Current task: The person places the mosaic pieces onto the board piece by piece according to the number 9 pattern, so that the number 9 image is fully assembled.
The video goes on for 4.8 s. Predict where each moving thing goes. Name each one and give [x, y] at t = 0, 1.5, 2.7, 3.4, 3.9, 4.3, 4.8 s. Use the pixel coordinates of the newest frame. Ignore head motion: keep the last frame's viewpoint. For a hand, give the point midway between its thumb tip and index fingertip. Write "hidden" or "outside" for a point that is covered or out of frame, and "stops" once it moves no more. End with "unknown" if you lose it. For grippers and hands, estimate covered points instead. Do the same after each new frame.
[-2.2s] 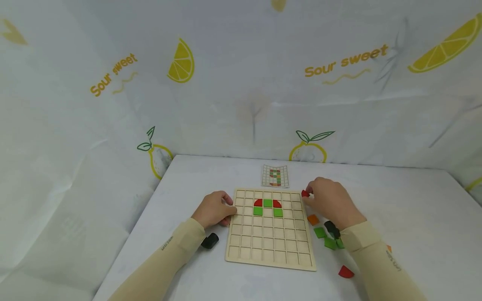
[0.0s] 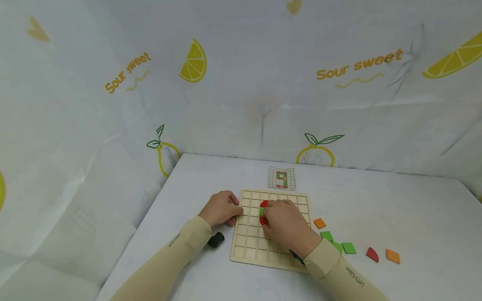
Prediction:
green square mosaic piece: [349, 248] [349, 248] [352, 249] [331, 234] [296, 222] [281, 221] [275, 221]
right hand: [274, 226] [276, 224] [358, 255] [338, 239] [303, 227] [289, 224] [284, 225]

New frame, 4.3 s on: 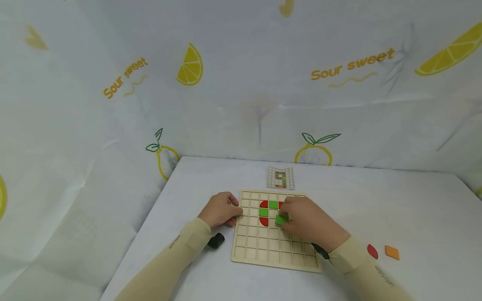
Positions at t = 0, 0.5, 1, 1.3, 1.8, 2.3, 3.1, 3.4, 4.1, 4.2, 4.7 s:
right hand: [288, 223] [283, 224] [283, 224] [284, 224] [284, 224] [292, 222] [324, 225] [325, 226] [328, 224] stops

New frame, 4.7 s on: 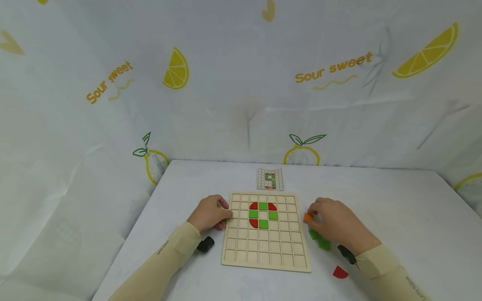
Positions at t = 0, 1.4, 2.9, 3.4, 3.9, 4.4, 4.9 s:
orange square mosaic piece: [308, 217] [274, 223] stops
right hand: [314, 222] [282, 226] [281, 226] [281, 226] [284, 225] [307, 228] [334, 248]

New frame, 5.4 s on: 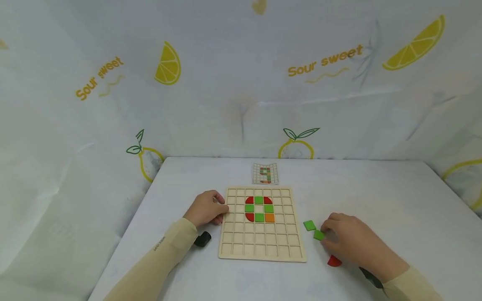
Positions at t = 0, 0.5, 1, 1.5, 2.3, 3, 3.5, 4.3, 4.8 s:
green square mosaic piece: [319, 235] [322, 228] [304, 220] [285, 217] [271, 223] [270, 226] stops
right hand: [330, 241] [334, 234] [314, 225] [295, 221] [280, 227] [279, 230] [279, 230] [280, 228] [300, 221]

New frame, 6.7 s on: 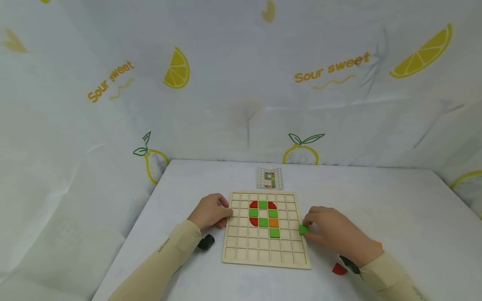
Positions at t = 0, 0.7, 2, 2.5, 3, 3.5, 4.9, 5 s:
green square mosaic piece: [304, 229] [285, 231] [275, 242] stops
right hand: [310, 235] [292, 236] [284, 247] [283, 247] [284, 246] [284, 247] [359, 256] [364, 256]

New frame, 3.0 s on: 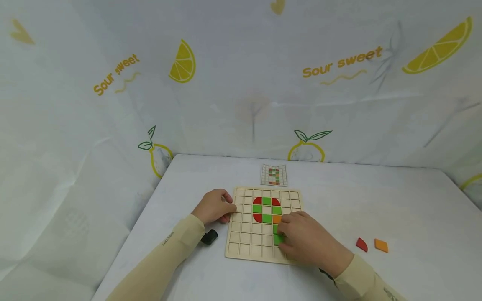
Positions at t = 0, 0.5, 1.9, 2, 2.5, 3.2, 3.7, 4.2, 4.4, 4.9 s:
red quarter-circle mosaic piece: [361, 244] [361, 244] [365, 247] [367, 248] [364, 246] [308, 233] [282, 244] [279, 251] stops
right hand: [287, 243] [288, 244] [364, 256] [368, 256] [370, 253] [314, 239] [290, 250] [287, 256] stops

